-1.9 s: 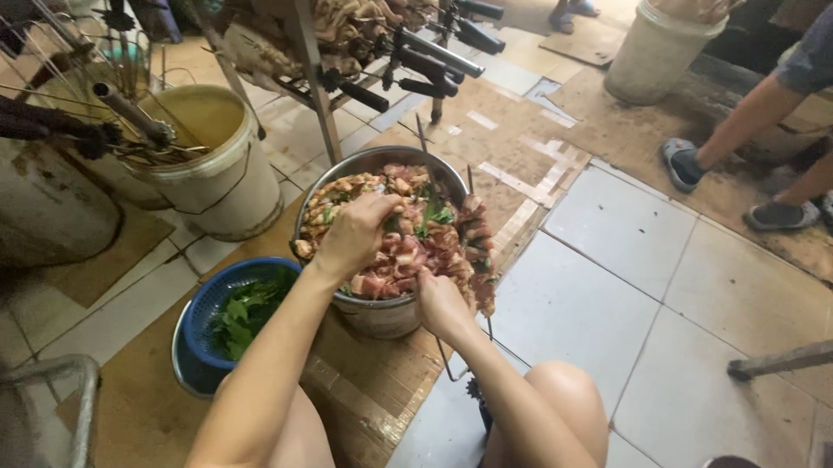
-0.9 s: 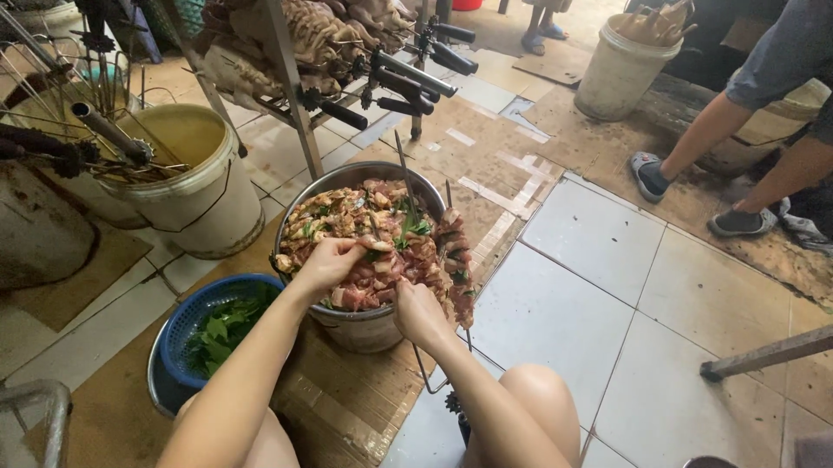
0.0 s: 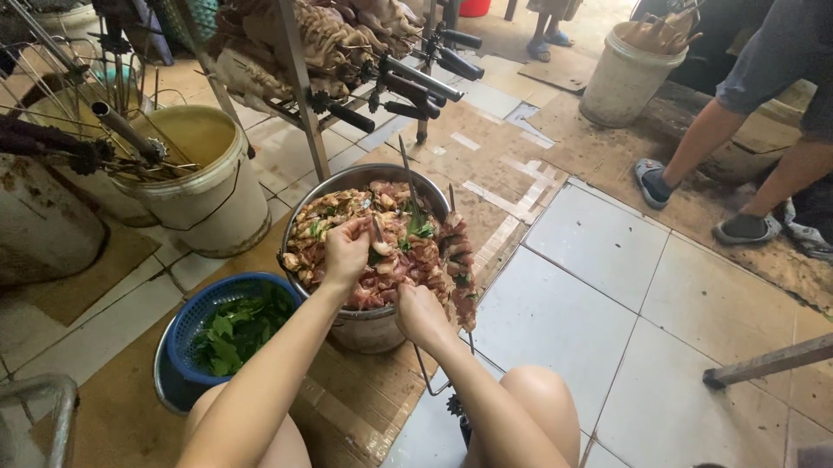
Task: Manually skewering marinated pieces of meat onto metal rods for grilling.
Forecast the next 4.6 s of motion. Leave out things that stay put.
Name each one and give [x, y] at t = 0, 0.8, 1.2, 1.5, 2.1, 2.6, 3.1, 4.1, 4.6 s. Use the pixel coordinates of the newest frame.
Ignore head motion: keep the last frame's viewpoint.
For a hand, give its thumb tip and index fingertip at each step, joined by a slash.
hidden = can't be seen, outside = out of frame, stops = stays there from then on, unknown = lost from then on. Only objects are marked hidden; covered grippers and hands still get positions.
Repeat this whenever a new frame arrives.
marinated meat piece: [376, 239] [377, 218] [392, 252] hidden hidden hidden hidden hidden hidden
marinated meat piece: hidden hidden hidden [360, 258] [357, 236] [371, 212] [384, 217] [381, 237] [383, 218]
left hand: [372, 228]/[380, 228] [372, 214]/[381, 208] [372, 250]/[386, 230] [359, 278]/[353, 275] [343, 231]/[349, 229] [374, 209]/[380, 207] [374, 218]/[387, 210] [369, 231]/[378, 230] [376, 223]/[386, 210]

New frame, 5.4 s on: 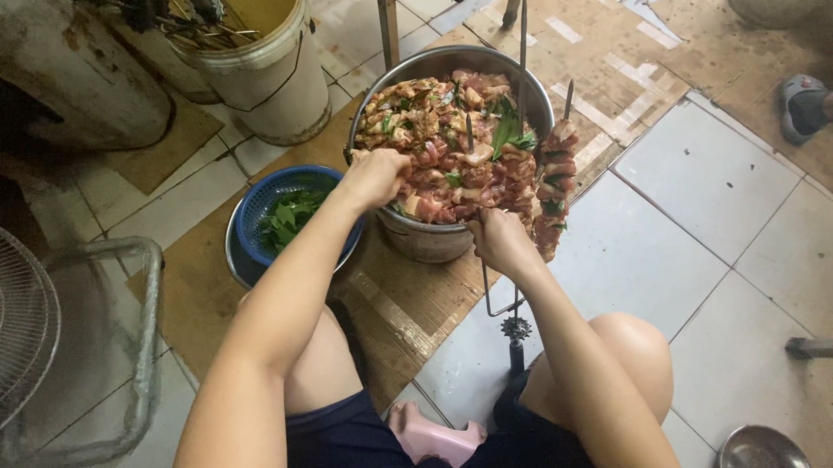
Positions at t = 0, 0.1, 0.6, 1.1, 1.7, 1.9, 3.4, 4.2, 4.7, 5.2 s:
marinated meat piece: hidden hidden hidden [403, 157] [450, 109] [464, 109] [470, 143] hidden hidden hidden
green leaf: hidden hidden hidden hidden hidden hidden hidden [455, 100] [472, 110] [474, 142]
left hand: [396, 174]/[403, 171] [387, 175]/[395, 171] [389, 181]/[392, 173] [403, 167]/[408, 161] [444, 111]/[453, 111] [453, 105]/[477, 97] [495, 135]/[498, 127] [451, 104]/[454, 102] [464, 115]/[473, 93] [460, 133]/[471, 124]

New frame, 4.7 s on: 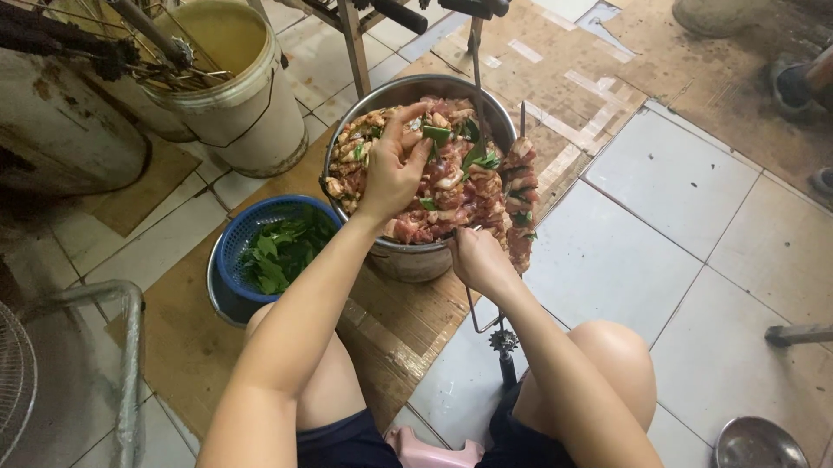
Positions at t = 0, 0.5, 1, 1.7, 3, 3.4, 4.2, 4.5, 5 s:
green leaf: [436, 135] [441, 165] [441, 162] [444, 160] [444, 175] [444, 173] hidden hidden hidden
marinated meat piece: hidden hidden hidden [430, 134] [417, 166] [423, 159] [438, 162] stops
left hand: [429, 141]/[435, 120] [427, 157]/[437, 148] [370, 206]/[374, 200] [419, 139]/[431, 121] [403, 147]/[417, 177] [423, 144]/[429, 137] [415, 165]/[426, 129] [386, 195]/[387, 195] [395, 190]/[392, 195]

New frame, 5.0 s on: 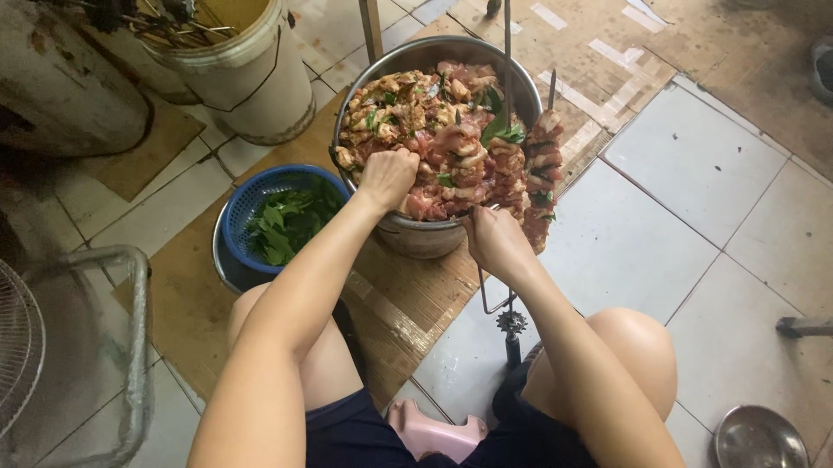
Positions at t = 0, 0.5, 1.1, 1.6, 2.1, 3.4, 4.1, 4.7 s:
marinated meat piece: hidden [402, 134] [447, 92] [457, 117] [450, 118] hidden hidden hidden
left hand: [406, 162]/[402, 168] [397, 122]/[402, 128] [443, 86]/[452, 72] [444, 109]/[467, 98] [440, 125]/[451, 99] [430, 82]/[428, 68] [422, 97]/[435, 69] [433, 97]/[446, 85]

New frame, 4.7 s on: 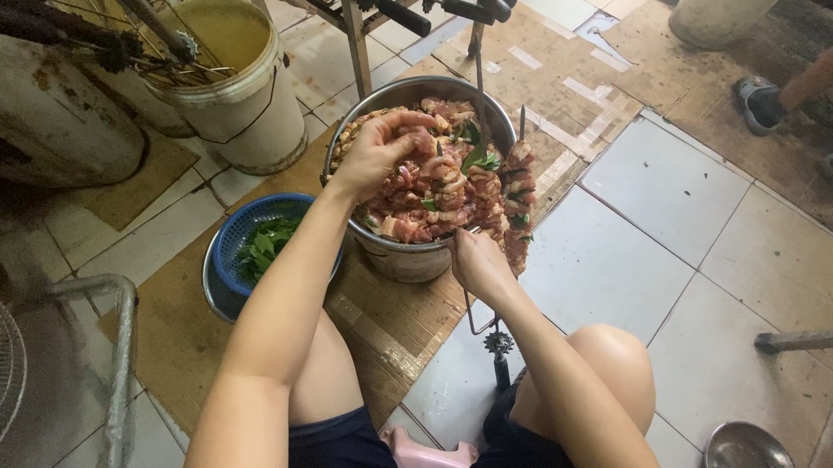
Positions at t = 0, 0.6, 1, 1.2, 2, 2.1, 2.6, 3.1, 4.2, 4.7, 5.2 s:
three-pronged metal skewer: [487, 205] [492, 206] [492, 210] [496, 216] [486, 225] [485, 208] [480, 209] [481, 210] [511, 205] [595, 202] [572, 211]
marinated meat piece: [418, 139] [445, 143] [448, 157] [455, 182] hidden hidden hidden hidden hidden hidden hidden
left hand: [419, 132]/[431, 121] [444, 159]/[453, 127] [433, 157]/[446, 136] [440, 183]/[456, 162] [393, 118]/[414, 130] [374, 101]/[398, 117] [404, 174]/[424, 182] [418, 214]/[411, 187] [384, 148]/[387, 148] [476, 162]/[471, 154] [458, 155]/[463, 153]
right hand: [449, 243]/[462, 250] [452, 243]/[464, 253] [460, 253]/[465, 255] [456, 250]/[459, 245] [454, 299]/[491, 295] [457, 294]/[499, 287] [452, 286]/[492, 272] [453, 284]/[494, 270] [470, 282]/[513, 272] [523, 271]/[560, 270] [513, 278]/[550, 273]

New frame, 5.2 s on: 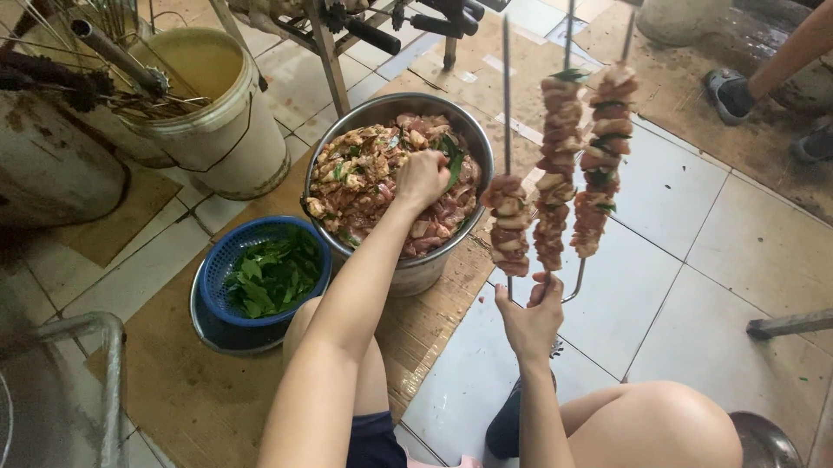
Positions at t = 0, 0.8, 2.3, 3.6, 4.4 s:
three-pronged metal skewer: [553, 214] [469, 216] [470, 215] [474, 214] [480, 215]
green leaf: [453, 164] [362, 87] [390, 137] hidden hidden
left hand: [439, 166]/[443, 164] [351, 85]/[359, 63] [359, 106]/[361, 89] [384, 134]/[389, 125] [359, 121]/[372, 120]
right hand: [501, 285]/[537, 278] [450, 301]/[484, 283] stops

